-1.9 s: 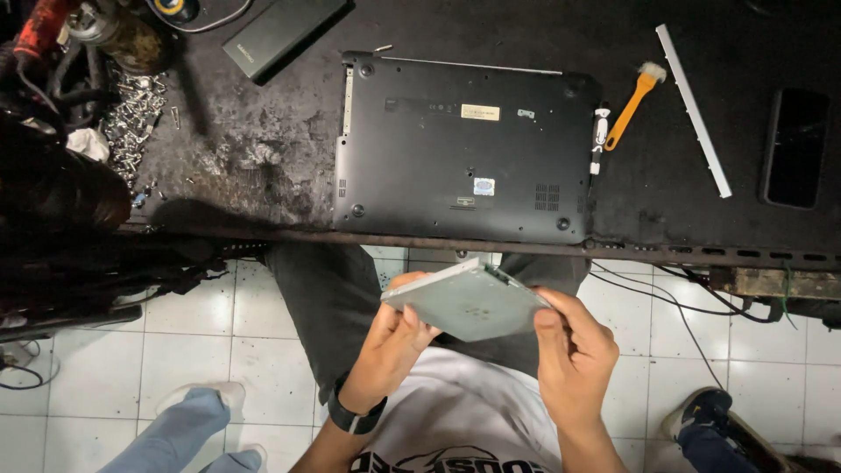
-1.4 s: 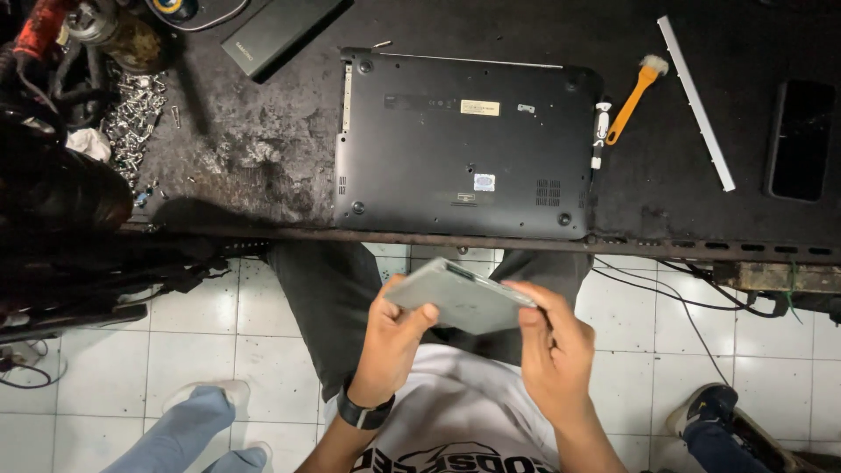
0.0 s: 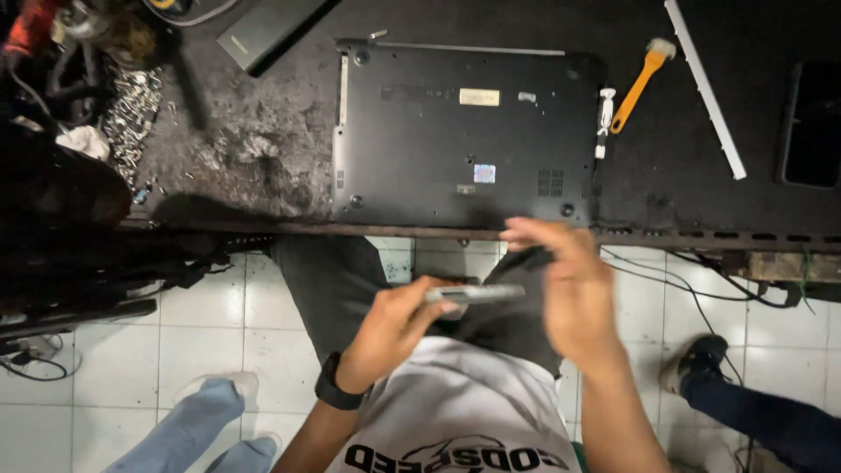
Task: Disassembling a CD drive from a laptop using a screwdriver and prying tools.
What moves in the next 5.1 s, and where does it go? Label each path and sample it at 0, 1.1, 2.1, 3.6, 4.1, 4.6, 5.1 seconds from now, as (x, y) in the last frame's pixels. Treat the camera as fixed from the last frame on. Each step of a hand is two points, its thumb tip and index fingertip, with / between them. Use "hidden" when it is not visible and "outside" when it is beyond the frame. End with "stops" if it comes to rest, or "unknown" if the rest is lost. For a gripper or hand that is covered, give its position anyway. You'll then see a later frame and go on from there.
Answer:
silver CD drive: (470, 294) (474, 250) (468, 249) (488, 285) (424, 174) (436, 133) (439, 130)
black and white screwdriver: (603, 122) (603, 122) (603, 122) (603, 122) (603, 122) (606, 121) (629, 102)
left hand: (451, 306)/(453, 296) (447, 258)/(437, 237) (423, 253)/(431, 250) (425, 268)/(439, 265) (392, 187)/(377, 147) (413, 135)/(392, 109) (413, 128)/(390, 108)
right hand: (568, 268)/(512, 223) (522, 263)/(501, 240) (515, 265)/(490, 268) (527, 300)/(525, 304) (644, 155)/(646, 155) (601, 133)/(610, 139) (612, 107)/(699, 80)

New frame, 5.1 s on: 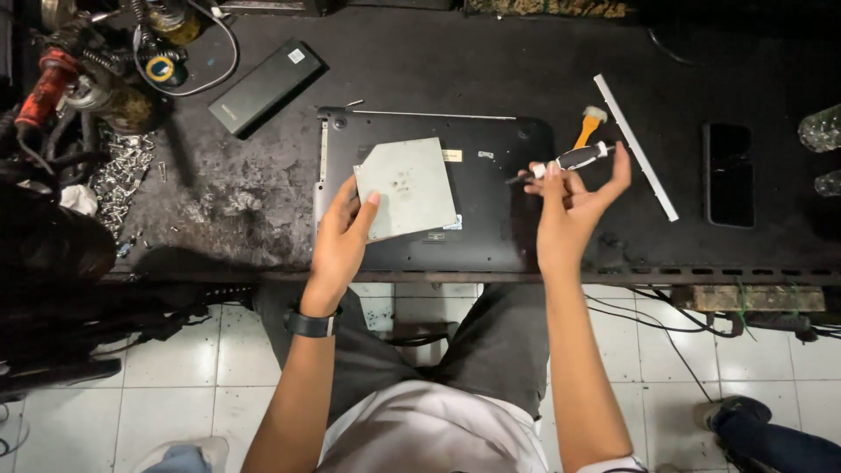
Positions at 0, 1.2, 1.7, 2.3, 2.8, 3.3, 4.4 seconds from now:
black and white screwdriver: (568, 162) (577, 170) (574, 289) (565, 338) (522, 330) (537, 222) (481, 205)
left hand: (384, 187)/(364, 169) (412, 254)/(373, 205) (477, 326)/(471, 292) (464, 322)/(464, 317) (456, 302)/(461, 303) (415, 210)/(411, 190) (425, 209)/(420, 183)
right hand: (555, 166)/(622, 144) (568, 172)/(636, 174) (562, 289)/(644, 272) (553, 320)/(658, 338) (488, 344)/(578, 353) (517, 227)/(599, 200) (480, 217)/(502, 179)

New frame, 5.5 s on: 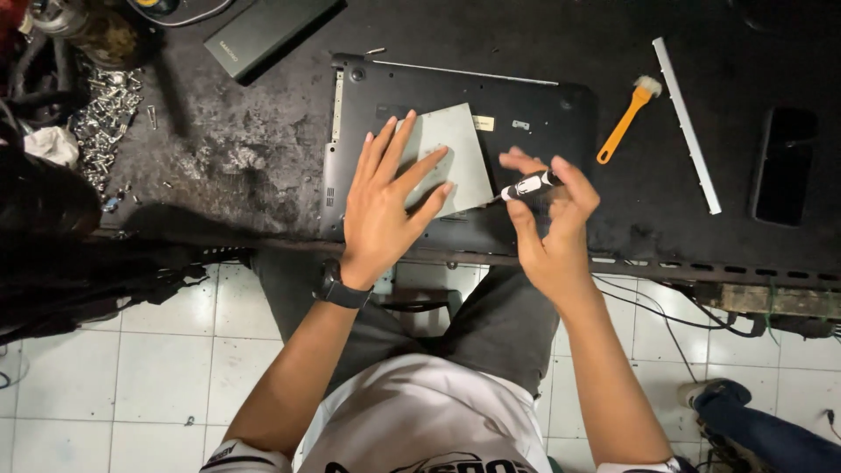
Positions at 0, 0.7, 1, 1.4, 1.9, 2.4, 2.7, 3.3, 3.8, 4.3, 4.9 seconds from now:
silver CD drive: (442, 162) (442, 162) (442, 162) (442, 162) (442, 162) (442, 162) (436, 167) (440, 164) (440, 164) (440, 164) (518, 153)
black and white screwdriver: (527, 185) (516, 194) (525, 196) (530, 193) (530, 191) (519, 185) (513, 187) (524, 189) (544, 183) (606, 184) (604, 185)
left hand: (449, 183)/(446, 151) (450, 183)/(447, 151) (450, 182)/(447, 152) (450, 183)/(447, 151) (451, 183)/(446, 151) (450, 183)/(446, 151) (390, 167)/(400, 120) (447, 182)/(436, 149) (446, 181)/(438, 149) (464, 221)/(442, 142) (525, 248)/(514, 150)
right hand: (508, 197)/(554, 160) (504, 199)/(537, 171) (500, 199)/(559, 176) (500, 194)/(568, 167) (506, 199)/(568, 170) (501, 200)/(538, 158) (496, 199)/(537, 161) (505, 201)/(558, 166) (520, 194)/(590, 161) (594, 194)/(634, 154) (538, 181)/(527, 163)

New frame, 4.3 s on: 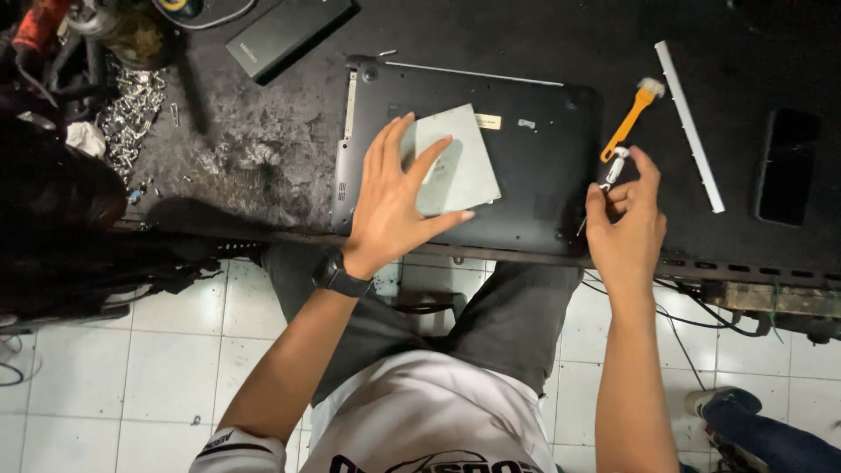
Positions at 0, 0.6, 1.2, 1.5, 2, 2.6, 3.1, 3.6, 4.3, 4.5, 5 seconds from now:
silver CD drive: (449, 162) (522, 149) (493, 141) (583, 96) (535, 103) (513, 261) (501, 311) (491, 296) (496, 310) (494, 316) (494, 317)
left hand: (470, 215)/(449, 138) (530, 237)/(518, 142) (383, 100)/(453, 55) (380, 108)/(455, 56) (407, 95)/(479, 50) (487, 245)/(487, 212) (469, 313)/(462, 289) (461, 292)/(445, 270) (465, 301)/(465, 298) (467, 336)/(464, 321) (428, 315)/(458, 308)
right hand: (597, 189)/(635, 150) (542, 175)/(531, 158) (510, 183)/(497, 143) (586, 169)/(601, 110) (553, 162)/(561, 129) (621, 254)/(601, 210) (619, 331)/(573, 297) (603, 305)/(567, 277) (572, 297)/(556, 290) (562, 316)/(560, 322) (572, 325)/(551, 313)

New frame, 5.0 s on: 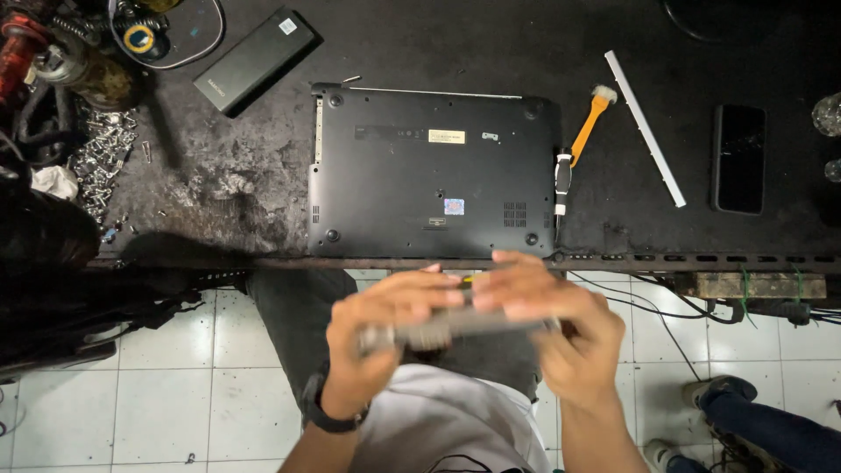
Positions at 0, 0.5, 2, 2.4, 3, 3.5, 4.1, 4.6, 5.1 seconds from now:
silver CD drive: (460, 325) (399, 196) (426, 184) stops
black and white screwdriver: (562, 183) (563, 180) (564, 140) (540, 152) (521, 151) (527, 158) (523, 161) (516, 167) (506, 211)
left hand: (401, 327)/(423, 318) (376, 202)/(338, 162) (433, 255)/(369, 197) (448, 193)/(449, 177) (462, 183)/(470, 171) (465, 184)/(463, 178) (464, 186)/(463, 181) (468, 190)/(466, 177) (455, 185)/(470, 169)
right hand: (531, 326)/(512, 316) (557, 177)/(583, 172) (544, 141)/(619, 119) (524, 158)/(584, 126) (510, 158)/(566, 124) (512, 162)/(586, 130) (503, 166)/(576, 132) (494, 172)/(565, 138) (485, 219)/(542, 179)

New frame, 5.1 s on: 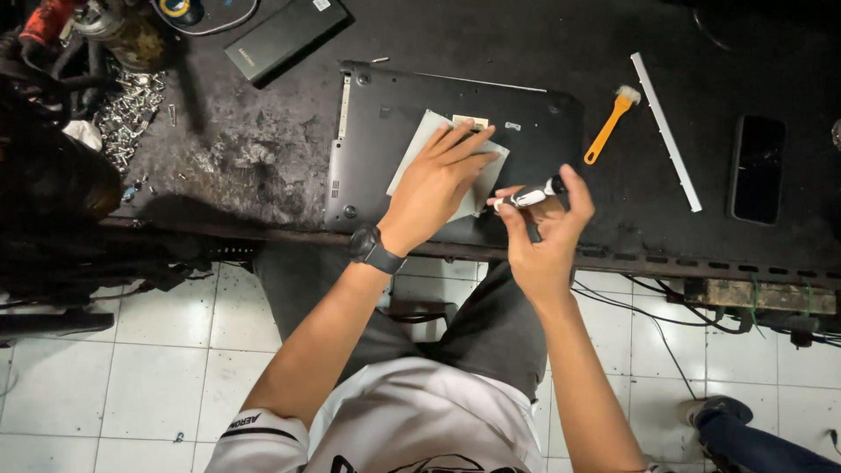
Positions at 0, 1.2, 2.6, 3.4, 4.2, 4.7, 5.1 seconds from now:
black and white screwdriver: (528, 197) (491, 197) (503, 197) (494, 203) (616, 178) (589, 179) (589, 179)
right hand: (506, 205)/(568, 167) (489, 212)/(521, 176) (481, 209)/(524, 176) (481, 216)/(506, 182) (601, 198)/(631, 150) (732, 164)/(782, 174) (732, 163)/(783, 175)

